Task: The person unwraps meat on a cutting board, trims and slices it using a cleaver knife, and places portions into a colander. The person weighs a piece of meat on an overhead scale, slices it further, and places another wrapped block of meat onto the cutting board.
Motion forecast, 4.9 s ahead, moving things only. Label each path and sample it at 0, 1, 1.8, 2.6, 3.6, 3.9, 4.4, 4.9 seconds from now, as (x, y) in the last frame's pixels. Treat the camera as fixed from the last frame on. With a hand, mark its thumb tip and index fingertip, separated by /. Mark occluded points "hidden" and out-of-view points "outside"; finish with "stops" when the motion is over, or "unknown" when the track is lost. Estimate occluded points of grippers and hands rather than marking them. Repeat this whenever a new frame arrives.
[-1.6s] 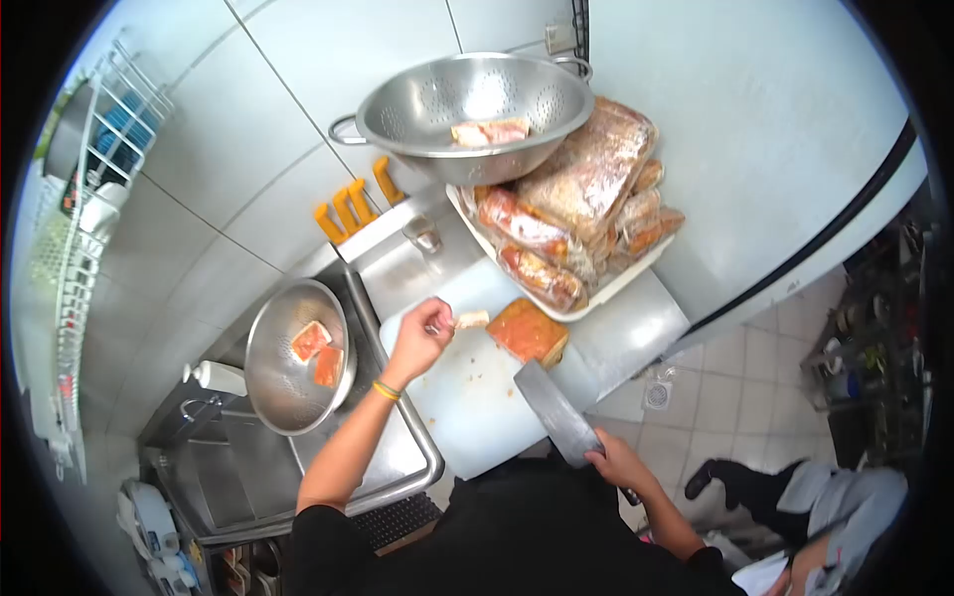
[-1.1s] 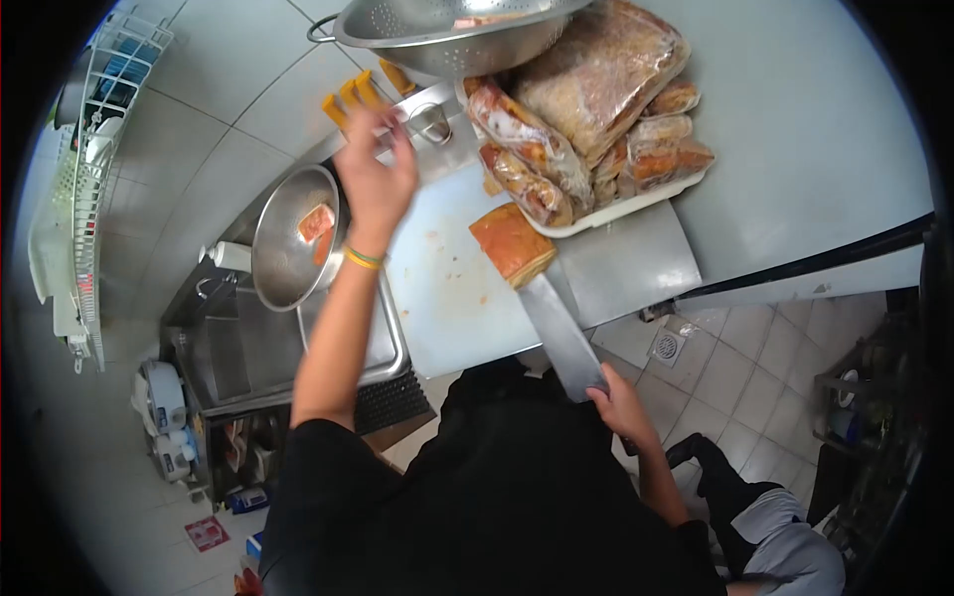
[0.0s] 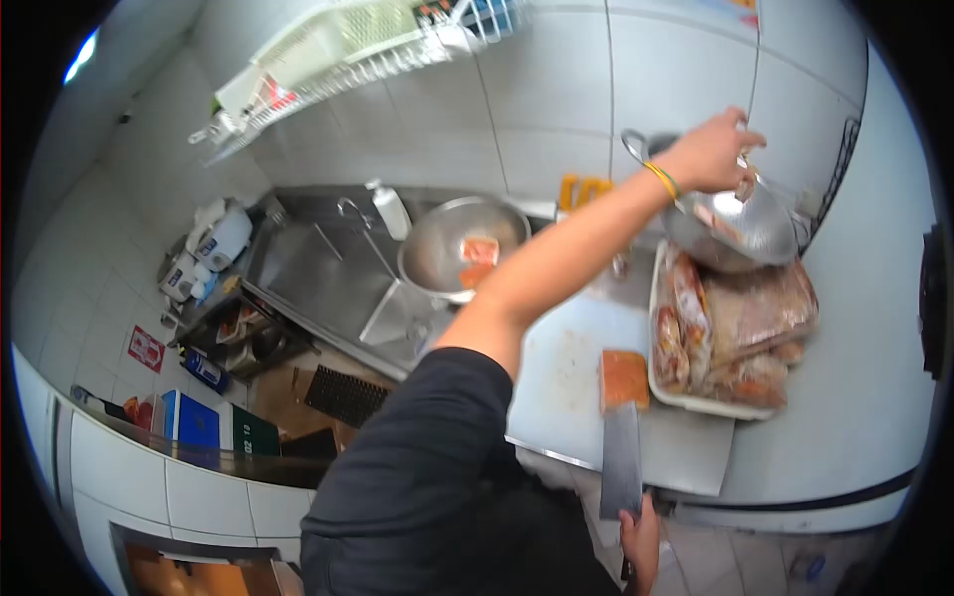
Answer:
steel cleaver: (622, 469) (594, 458) (568, 397) (602, 355) (593, 389) (590, 400) (537, 372) (539, 375)
orange-skinned block of cured pork: (625, 380) (565, 380) (543, 399) (550, 398) (529, 390) (537, 388) (534, 376) (548, 382)
left hand: (746, 170)/(757, 145) (540, 389)/(562, 350) (541, 401)/(568, 363) (545, 399)/(567, 366) unknown
right hand: (621, 510)/(629, 502) (568, 495)/(580, 494) (550, 443)/(558, 442) (600, 393)/(612, 381) unknown

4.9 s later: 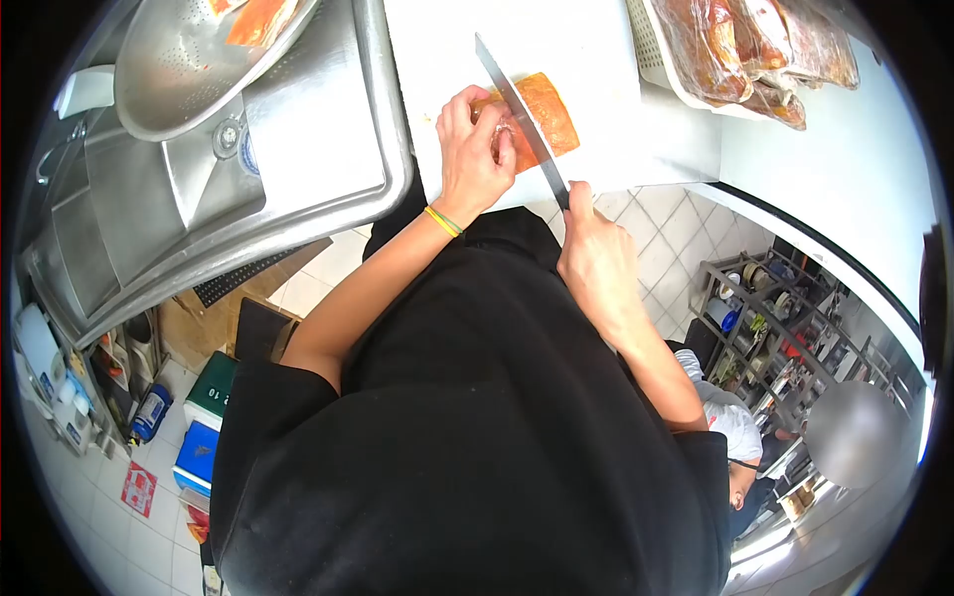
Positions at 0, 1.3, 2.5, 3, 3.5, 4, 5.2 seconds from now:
steel cleaver: (526, 127) (517, 121) (584, 152) (588, 160) (546, 147) (536, 138) (586, 132)
orange-skinned block of cured pork: (529, 122) (591, 82) stops
cut half portion of cured pork: hidden (489, 138) hidden (492, 144) (506, 157) (486, 156) (503, 121)
left hand: (504, 136)/(509, 112) (509, 10)/outside (498, 173)/(545, 160) (502, 126)/(496, 106) (512, 127)/(505, 112) (512, 130)/(501, 112) (519, 162)/(539, 81)
right hand: (578, 234)/(577, 205) (549, 202)/(548, 164) (609, 210)/(615, 188) (610, 223)/(612, 192) (574, 253)/(582, 234) (565, 231)/(570, 218) (595, 207)/(603, 183)

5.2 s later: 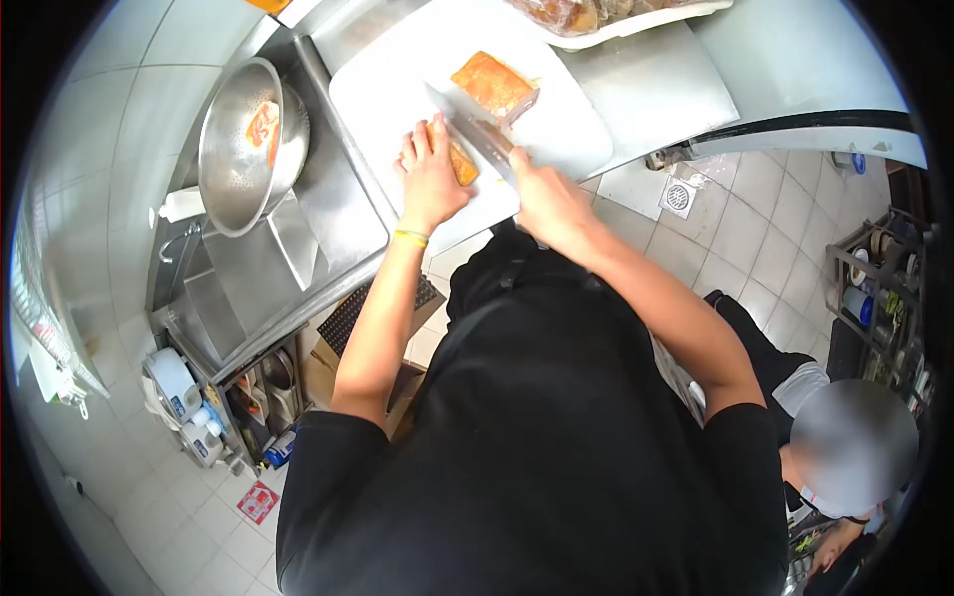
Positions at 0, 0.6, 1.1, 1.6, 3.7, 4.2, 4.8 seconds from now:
steel cleaver: (477, 137) (431, 99) (445, 103) (466, 147) hidden hidden (484, 133)
cut half portion of cured pork: (455, 158) (459, 163) (430, 163) (98, 364) hidden hidden hidden
left hand: (465, 188)/(432, 118) (457, 173)/(431, 120) (422, 195)/(394, 137) (101, 447)/(66, 392) unknown
right hand: (529, 201)/(527, 174) (478, 155)/(478, 129) (490, 137)/(485, 105) (503, 188)/(490, 148) unknown

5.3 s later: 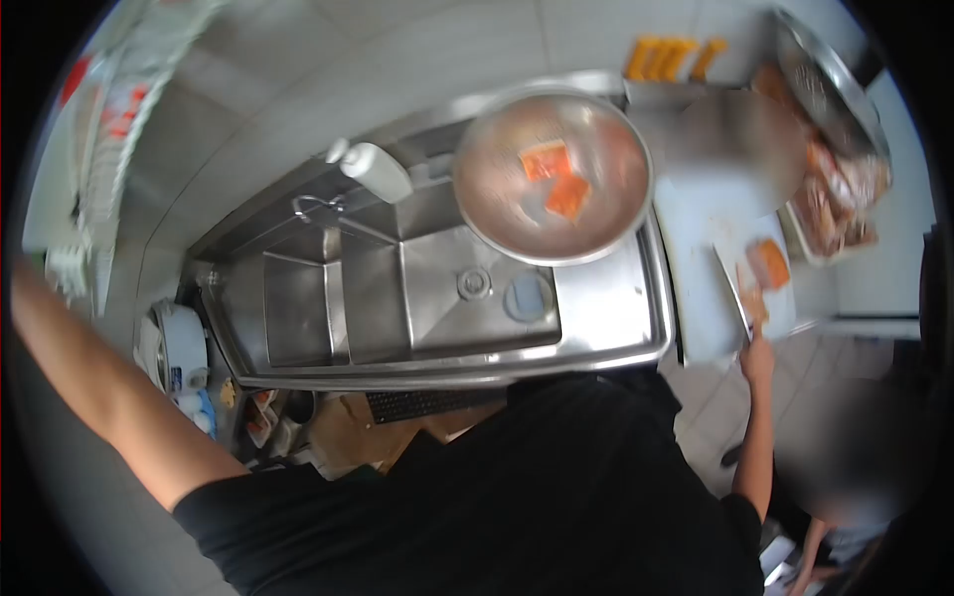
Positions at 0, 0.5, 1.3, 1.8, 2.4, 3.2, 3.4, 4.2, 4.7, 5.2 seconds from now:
steel cleaver: (735, 295) (734, 298) (755, 346) (760, 304) (752, 291) (735, 270) (730, 263) (786, 274) (779, 310) (755, 305)
orange-skinned block of cured pork: (768, 264) (768, 264) (771, 255) (726, 282) (723, 280) (720, 281) (720, 282) (730, 265) (723, 291) (722, 299)
cut half portion of cured pork: (319, 34) (546, 131) (585, 168) stops
right hand: (747, 341)/(753, 325) (748, 346)/(753, 333) (770, 379)/(769, 370) (770, 347)/(773, 333) (768, 340)/(770, 329) (759, 330)/(760, 317) (754, 328)/(755, 309) (791, 314)/(795, 300) (782, 352)/(787, 336) (760, 357)/(767, 340)

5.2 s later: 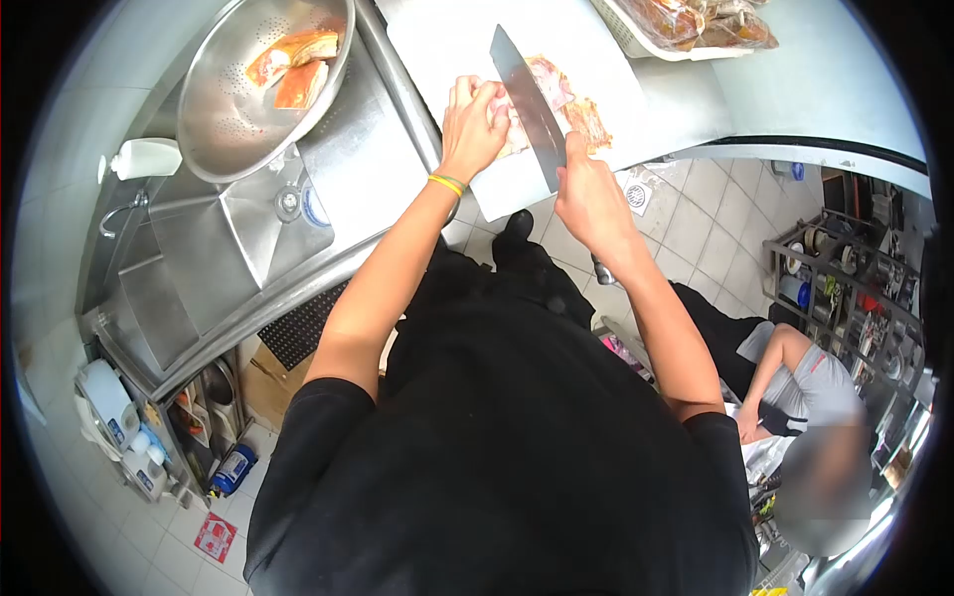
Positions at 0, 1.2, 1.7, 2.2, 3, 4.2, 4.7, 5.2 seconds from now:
steel cleaver: (532, 112) (524, 102) (550, 95) (555, 98) (564, 104) (551, 123) (644, 187) (531, 116)
orange-skinned block of cured pork: (502, 122) (489, 123) (329, 92) hidden hidden (138, 104) (311, 23) (311, 23)
left hand: (503, 111)/(502, 93) (498, 125)/(460, 97) (286, 108)/(351, 51) unknown
right hand: (570, 186)/(574, 158) (577, 134)/(582, 111) (586, 142)/(589, 110) (576, 152)/(575, 123) (559, 166)/(567, 148) (573, 170)/(578, 151) (674, 218)/(669, 215) (573, 148)/(572, 138)

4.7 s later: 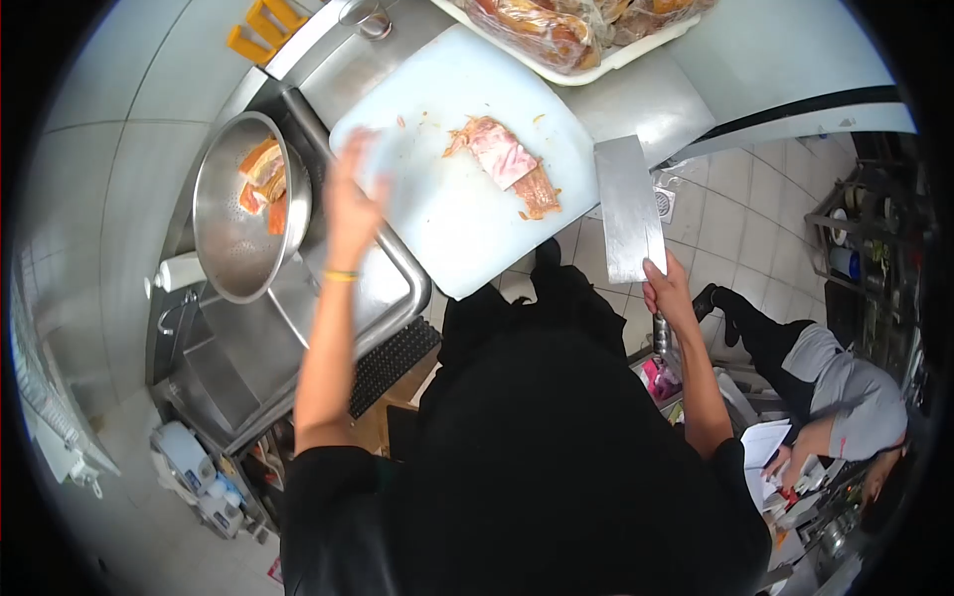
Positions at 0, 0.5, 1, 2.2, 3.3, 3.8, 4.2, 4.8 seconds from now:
steel cleaver: (630, 216) (496, 172) hidden (485, 142) (491, 137) stops
pink fatty meat slice: (501, 153) (469, 153) hidden hidden hidden hidden hidden hidden
large plastic-wrapped meat slab: outside outside outside outside outside (647, 76) (678, 58) (501, 208)
left hand: (384, 173)/(380, 132) (497, 165)/(470, 131) unknown
right hand: (641, 264)/(639, 258) (503, 224)/(508, 208) unknown

